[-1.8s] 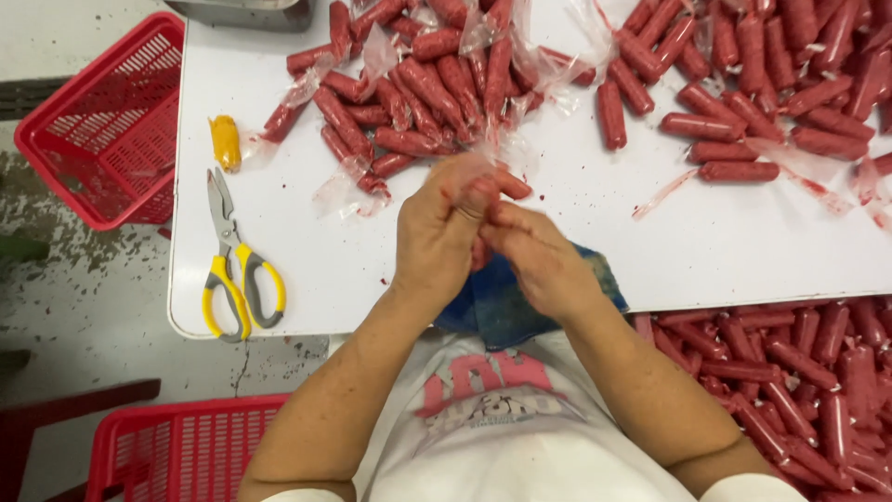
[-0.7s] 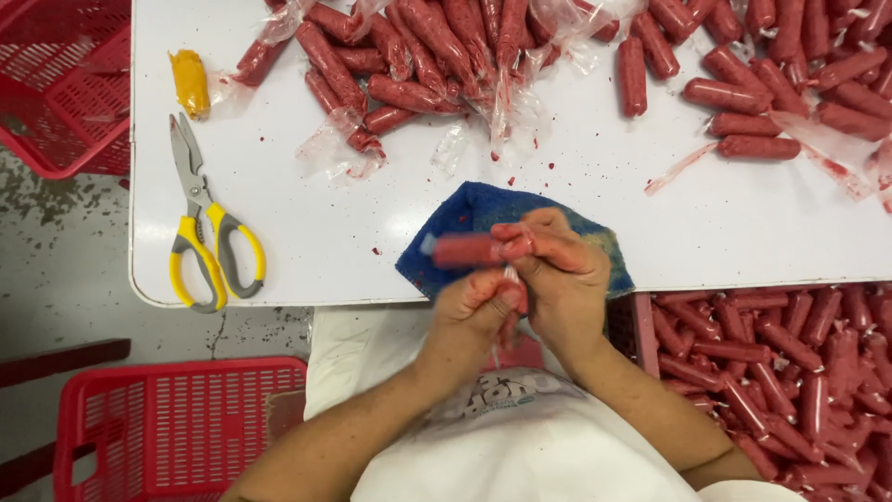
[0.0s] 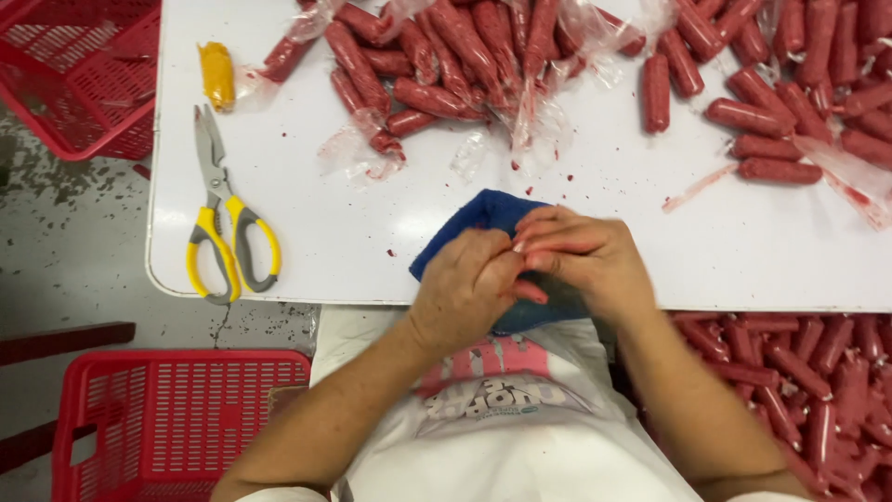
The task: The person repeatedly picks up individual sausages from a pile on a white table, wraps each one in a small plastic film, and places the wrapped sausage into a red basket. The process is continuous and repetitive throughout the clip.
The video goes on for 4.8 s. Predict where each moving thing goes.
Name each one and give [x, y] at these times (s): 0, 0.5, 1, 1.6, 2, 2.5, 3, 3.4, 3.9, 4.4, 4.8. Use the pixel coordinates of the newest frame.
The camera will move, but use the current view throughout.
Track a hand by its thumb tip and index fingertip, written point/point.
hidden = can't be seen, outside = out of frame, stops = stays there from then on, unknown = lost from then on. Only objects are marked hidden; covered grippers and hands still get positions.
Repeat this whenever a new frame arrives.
red sausage in plastic film: hidden hidden [443, 1] [491, 281] [514, 314] [498, 222] [517, 262] [514, 247] [599, 215] [793, 99] [793, 99]
red sausage in plastic film: [357, 67] [357, 67] [357, 67] [357, 67] [357, 67] [357, 67] [357, 67] [357, 67] [357, 67] [448, 52] [408, 166]
left hand: [540, 286]/[521, 256] [539, 224]/[545, 223] outside/[430, 6] [366, 257]/[445, 230] [481, 393]/[474, 384] [539, 278]/[536, 287] [547, 309]/[528, 247] [540, 298]/[529, 252] [567, 71]/[566, 76] [421, 66]/[423, 71] [406, 73]/[401, 85]
right hand: [523, 261]/[524, 245] [528, 266]/[516, 270] [547, 36]/outside [511, 271]/[495, 274] [523, 377]/[501, 388] [531, 238]/[529, 232] [535, 267]/[516, 277] [526, 242]/[532, 225] [586, 180]/[577, 170] [477, 81]/[451, 68] [427, 171]/[386, 175]

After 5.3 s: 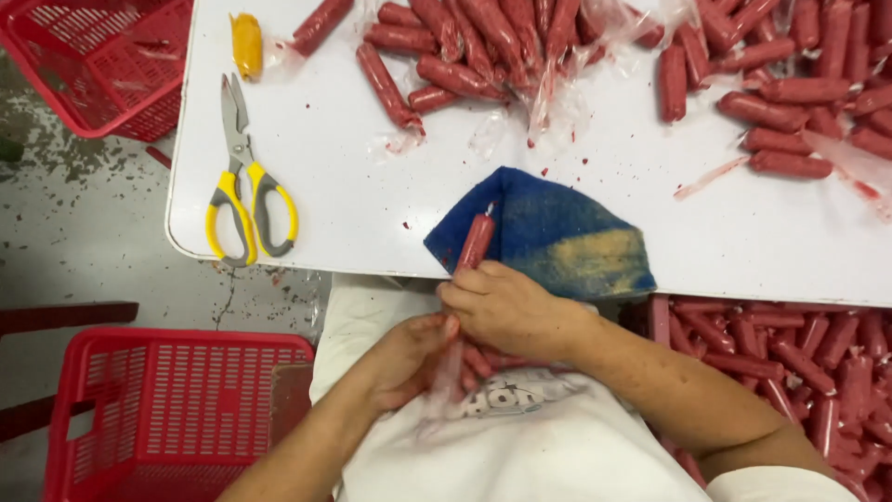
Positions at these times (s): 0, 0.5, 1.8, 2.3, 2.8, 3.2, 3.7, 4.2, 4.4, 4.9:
yellow wrapped sausage: [247, 45] [247, 45] [247, 45] [247, 45] [247, 45] [247, 45] [247, 45] [238, 15] [273, 63] [469, 203]
red sausage in plastic film: [475, 245] [489, 298] [535, 200] [556, 190] [564, 214] [650, 146] [747, 40] stops
red sausage in plastic film: [386, 86] [386, 86] [386, 86] [386, 86] [386, 86] [372, 58] [460, 172] [503, 190] [511, 192] [517, 198]
left hand: [447, 315]/[456, 321] [507, 278]/[513, 282] [549, 235]/[538, 206] [560, 180]/[557, 140] [571, 217]/[593, 215] [428, 113]/[456, 72] [460, 187]/[467, 173] [250, 37]/[217, 24] [319, 91]/[290, 56] [483, 205]/[476, 167]
right hand: [460, 311]/[464, 310] [538, 262]/[531, 252] [554, 183]/[562, 169] [549, 198]/[572, 186] [545, 226]/[527, 182] [623, 114]/[624, 89] [502, 133]/[478, 109] [595, 138]/[556, 173] [607, 127]/[565, 171] [613, 131]/[563, 174]

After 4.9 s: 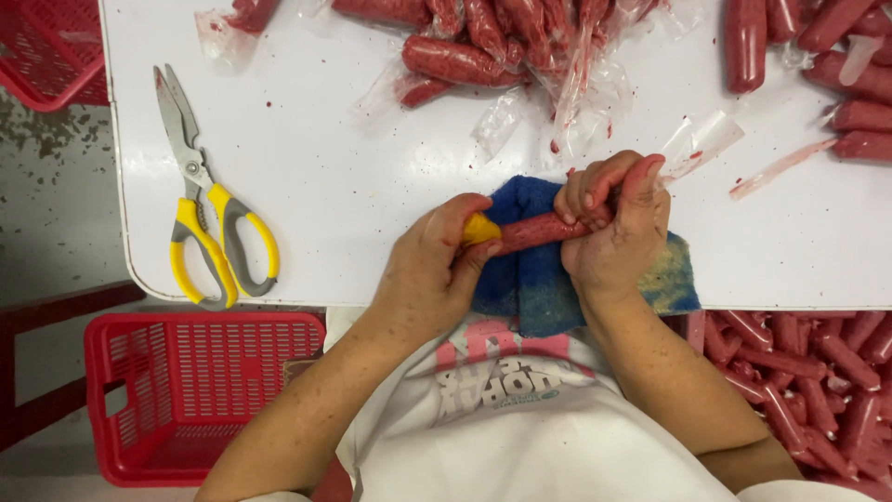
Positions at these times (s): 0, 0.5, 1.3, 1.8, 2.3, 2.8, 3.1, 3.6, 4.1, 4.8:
yellow wrapped sausage: [478, 229] [435, 142] stops
red sausage in plastic film: [537, 231] [555, 208] [445, 241] [337, 193] [329, 217] [409, 177] [518, 244] [531, 308] [574, 271] [603, 251]
left hand: [495, 241]/[485, 196] [552, 238]/[548, 196] [485, 289]/[472, 242] [348, 270]/[395, 144] [312, 222]/[341, 212] [366, 171]/[405, 163] [368, 279]/[463, 276] [562, 285]/[570, 271] [599, 333]/[589, 251] [631, 250]/[642, 236]
right hand: [665, 155]/[594, 203] [755, 163]/[789, 81] [452, 251]/[453, 247] [356, 206]/[336, 185] outside [415, 195]/[380, 177] [518, 242]/[511, 248] [608, 298]/[608, 293] [589, 275]/[570, 288] [585, 248]/[597, 209]

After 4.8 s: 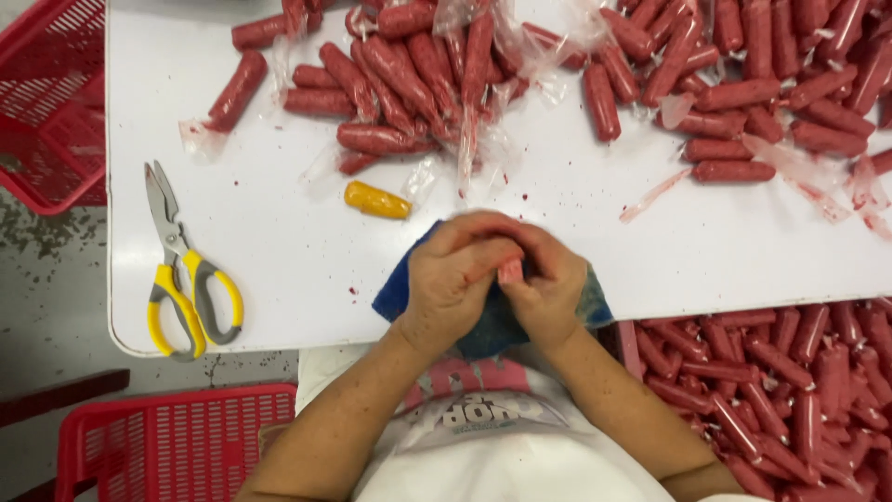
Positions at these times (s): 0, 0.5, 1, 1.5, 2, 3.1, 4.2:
red sausage in plastic film: [511, 269] outside hidden hidden hidden hidden hidden
red sausage in plastic film: [475, 59] [475, 59] [519, 189] [485, 291] [452, 291] [500, 289] [708, 9]
left hand: [519, 261]/[529, 251] [456, 155]/[494, 143] [535, 128]/[507, 177] [461, 388]/[460, 401] [505, 310]/[511, 345] [522, 314]/[495, 283] [414, 116]/[425, 66]
right hand: [489, 265]/[502, 237] [679, 42]/[679, 13] [543, 220]/[528, 233] [474, 371]/[464, 374] [500, 291]/[502, 287] [502, 301]/[488, 291] [663, 79]/[703, 16]

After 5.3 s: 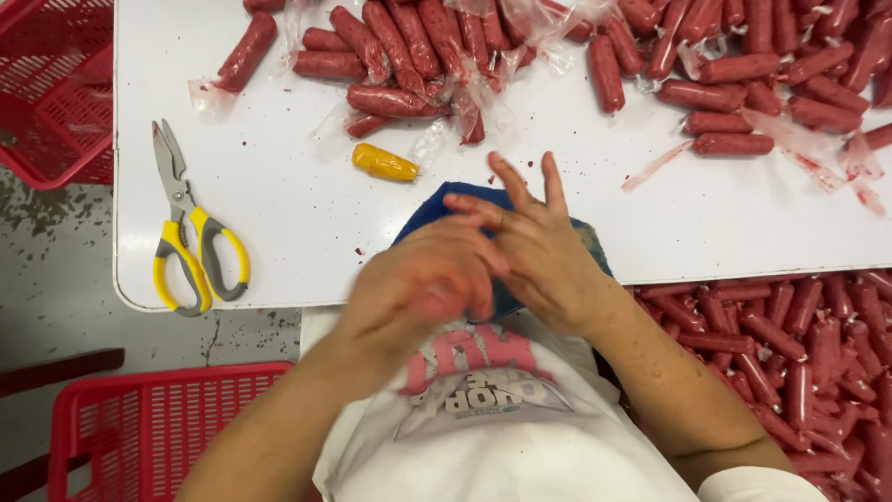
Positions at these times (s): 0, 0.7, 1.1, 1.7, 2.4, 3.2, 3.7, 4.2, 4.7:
red sausage in plastic film: [460, 286] [491, 356] [468, 206] [501, 256] [541, 265] [660, 154] stops
red sausage in plastic film: hidden hidden hidden hidden hidden [500, 142] [494, 234] [513, 354] [476, 192]
left hand: [394, 279]/[461, 278] [479, 319]/[489, 320] [492, 255]/[485, 284] [524, 269]/[498, 242] [547, 231]/[550, 236] outside/[530, 0] [480, 228]/[502, 245] [474, 364]/[462, 357] [507, 237]/[501, 246]
right hand: [498, 256]/[481, 252] [529, 319]/[524, 327] [512, 241]/[508, 243] [520, 258]/[502, 251] [520, 254]/[525, 245] [535, 73]/[519, 38] [515, 216]/[495, 227] [522, 379]/[508, 381] [509, 219]/[509, 211]

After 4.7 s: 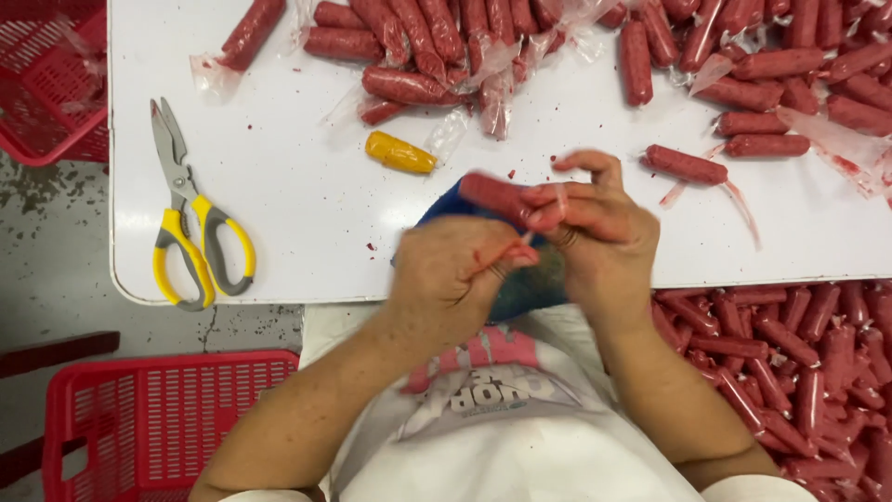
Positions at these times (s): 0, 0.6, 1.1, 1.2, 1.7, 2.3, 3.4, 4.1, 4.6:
red sausage in plastic film: [499, 198] [515, 216] [560, 198] [651, 118] [717, 112] stops
red sausage in plastic film: [406, 86] [406, 86] [406, 86] [406, 86] [444, 188] [495, 225] [487, 286] [520, 251] [540, 249]
left hand: [535, 250]/[526, 258] [541, 275]/[514, 228] outside outside [450, 213]/[429, 206] [485, 192]/[511, 233] [513, 305]/[506, 322] [534, 296]/[518, 246] [566, 268]/[545, 227]
right hand: [534, 228]/[533, 220] [523, 220]/[523, 207] [591, 163]/[577, 163] [667, 82]/[674, 71] [480, 261]/[475, 156] [507, 241]/[492, 252] [525, 256]/[522, 247] [526, 262]/[513, 269] [550, 248]/[534, 244]

